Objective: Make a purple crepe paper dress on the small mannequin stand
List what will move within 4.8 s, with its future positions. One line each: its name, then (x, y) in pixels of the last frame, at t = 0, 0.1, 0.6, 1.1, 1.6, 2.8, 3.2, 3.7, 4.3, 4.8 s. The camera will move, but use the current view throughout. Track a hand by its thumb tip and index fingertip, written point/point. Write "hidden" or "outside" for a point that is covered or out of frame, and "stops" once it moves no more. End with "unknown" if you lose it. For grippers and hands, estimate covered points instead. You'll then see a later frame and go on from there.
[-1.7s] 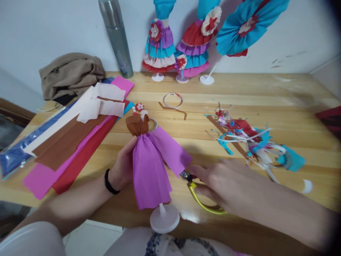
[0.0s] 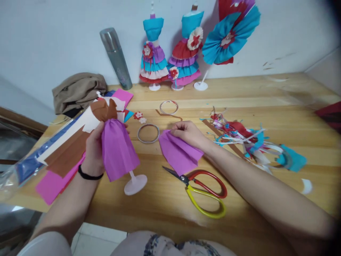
small mannequin with brown bodice and purple skirt: (116, 139) (109, 134) (119, 80) (142, 79) (139, 79) stops
small piece of purple crepe paper: (180, 152) (180, 152) (179, 152) (180, 152) (179, 152) (181, 161) (181, 164) (185, 164) (189, 161) (191, 159)
left hand: (106, 119)/(119, 123) (94, 114)/(110, 117) (116, 69)/(109, 71) (142, 66)/(133, 63) (124, 73)/(119, 70) (158, 145)/(155, 138) (155, 146)/(158, 138) (153, 145)/(159, 138) (154, 145)/(161, 139) (155, 147)/(164, 142)
right hand: (171, 132)/(174, 136) (171, 132)/(175, 136) (170, 133)/(177, 136) (170, 133)/(175, 136) (170, 133)/(175, 136) (169, 148)/(169, 143) (161, 151)/(167, 152) (166, 152)/(173, 153) (171, 152)/(181, 155) (176, 149)/(183, 151)

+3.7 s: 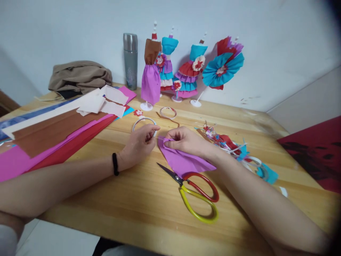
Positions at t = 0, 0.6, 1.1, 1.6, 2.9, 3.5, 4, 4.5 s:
small piece of purple crepe paper: (182, 159) (188, 156) (189, 153) (189, 163) (195, 167) (188, 165) stops
thin roll of white tape: (144, 127) (147, 128) (150, 131) (150, 131) (148, 129) (151, 130) (160, 136) (164, 134)
left hand: (151, 137)/(159, 131) (153, 137)/(162, 132) (154, 140)/(164, 135) (156, 139)/(164, 134) (151, 137)/(160, 130) (152, 138)/(163, 128) (160, 143)/(172, 131) (163, 146)/(172, 127)
right hand: (165, 145)/(171, 148) (171, 145)/(180, 149) (177, 141)/(182, 146) (168, 156)/(172, 158) (172, 153)/(169, 157) (163, 142)/(168, 148) (162, 140)/(166, 142) (171, 134)/(171, 136)

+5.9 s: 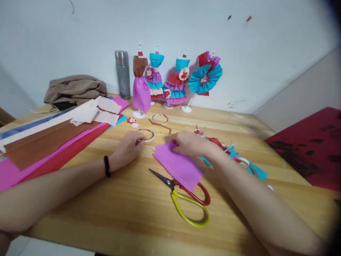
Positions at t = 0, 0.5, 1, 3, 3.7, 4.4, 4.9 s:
small mannequin with brown bodice and purple skirt: (141, 86) (141, 86) (141, 86) (141, 86) (140, 83) (172, 88) (157, 92)
small piece of purple crepe paper: (178, 164) (180, 154) (161, 143) (54, 166) stops
right hand: (178, 148)/(175, 149) (184, 140)/(186, 138) (166, 132)/(170, 132) (169, 135)/(176, 137) (171, 133)/(176, 136) (181, 111)/(180, 107) (176, 116)/(177, 108)

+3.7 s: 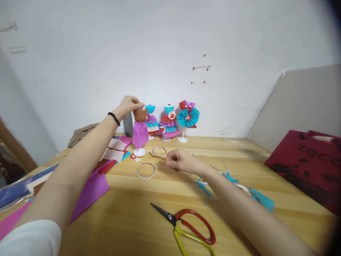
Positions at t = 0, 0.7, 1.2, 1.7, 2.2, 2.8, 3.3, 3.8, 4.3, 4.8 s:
small mannequin with brown bodice and purple skirt: (140, 129) (159, 134) (153, 134) (150, 137) (154, 138) (153, 141) (156, 144) (156, 143) (155, 143) (153, 145)
left hand: (146, 106)/(140, 108) (152, 98)/(146, 107) (144, 104)/(138, 113) (144, 106)/(142, 115) (146, 111)/(143, 117) (148, 108)/(143, 116) (151, 107)/(151, 115) (150, 109)/(153, 116) stops
right hand: (166, 165)/(171, 168) (173, 146)/(172, 143) (171, 150)/(171, 143) (168, 151)/(170, 148) (163, 160)/(168, 148) (170, 153)/(172, 151) (169, 149)/(169, 152) (167, 148)/(166, 151) (166, 151)/(165, 150) (163, 156)/(167, 159)

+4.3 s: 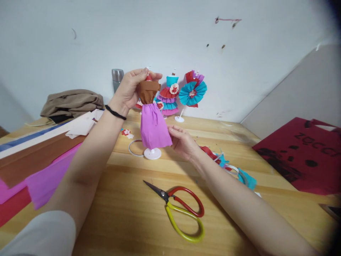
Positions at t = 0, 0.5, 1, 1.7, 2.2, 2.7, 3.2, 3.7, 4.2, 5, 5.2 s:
small mannequin with brown bodice and purple skirt: (152, 117) (151, 120) (152, 121) (151, 121) (151, 120) (158, 125) (165, 126) (165, 123) (164, 126) stops
left hand: (149, 68)/(154, 78) (150, 69)/(156, 77) (149, 61)/(156, 76) (142, 66)/(152, 72) (141, 65)/(149, 70) (155, 70)/(163, 80) (172, 75)/(178, 80) (177, 75)/(178, 75) (181, 75)/(174, 83) (183, 75)/(181, 83) (190, 77)/(181, 88)
right hand: (165, 128)/(164, 127) (162, 134)/(165, 137) (166, 128)/(166, 129) (147, 160)/(147, 160) (143, 167)/(140, 162) (163, 132)/(164, 139) (173, 124)/(174, 128) (178, 122)/(177, 122) (175, 123)/(176, 126) (176, 125)/(177, 129) (174, 124)/(176, 129)

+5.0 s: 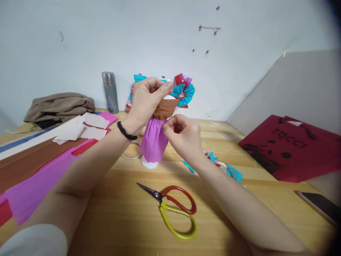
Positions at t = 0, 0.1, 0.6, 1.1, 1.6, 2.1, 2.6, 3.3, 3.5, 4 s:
small mannequin with brown bodice and purple skirt: (156, 129) (156, 129) (157, 128) (156, 129) (156, 128) (157, 129) (165, 125) (167, 126) (167, 126) (147, 108)
left hand: (170, 79)/(169, 86) (175, 81)/(168, 91) (173, 80)/(168, 89) (174, 81)/(173, 87) (173, 79)/(167, 91) (179, 81)/(171, 93) (162, 64)/(172, 80) (176, 115)/(178, 112) (178, 115)/(179, 111) (152, 88)/(151, 88)
right hand: (165, 126)/(167, 131) (163, 125)/(166, 130) (166, 122)/(171, 128) (165, 125)/(166, 129) (171, 122)/(167, 122) (160, 122)/(160, 117) (168, 117)/(167, 113) (169, 115)/(175, 116) (174, 111)/(176, 116) (161, 135)/(162, 109)

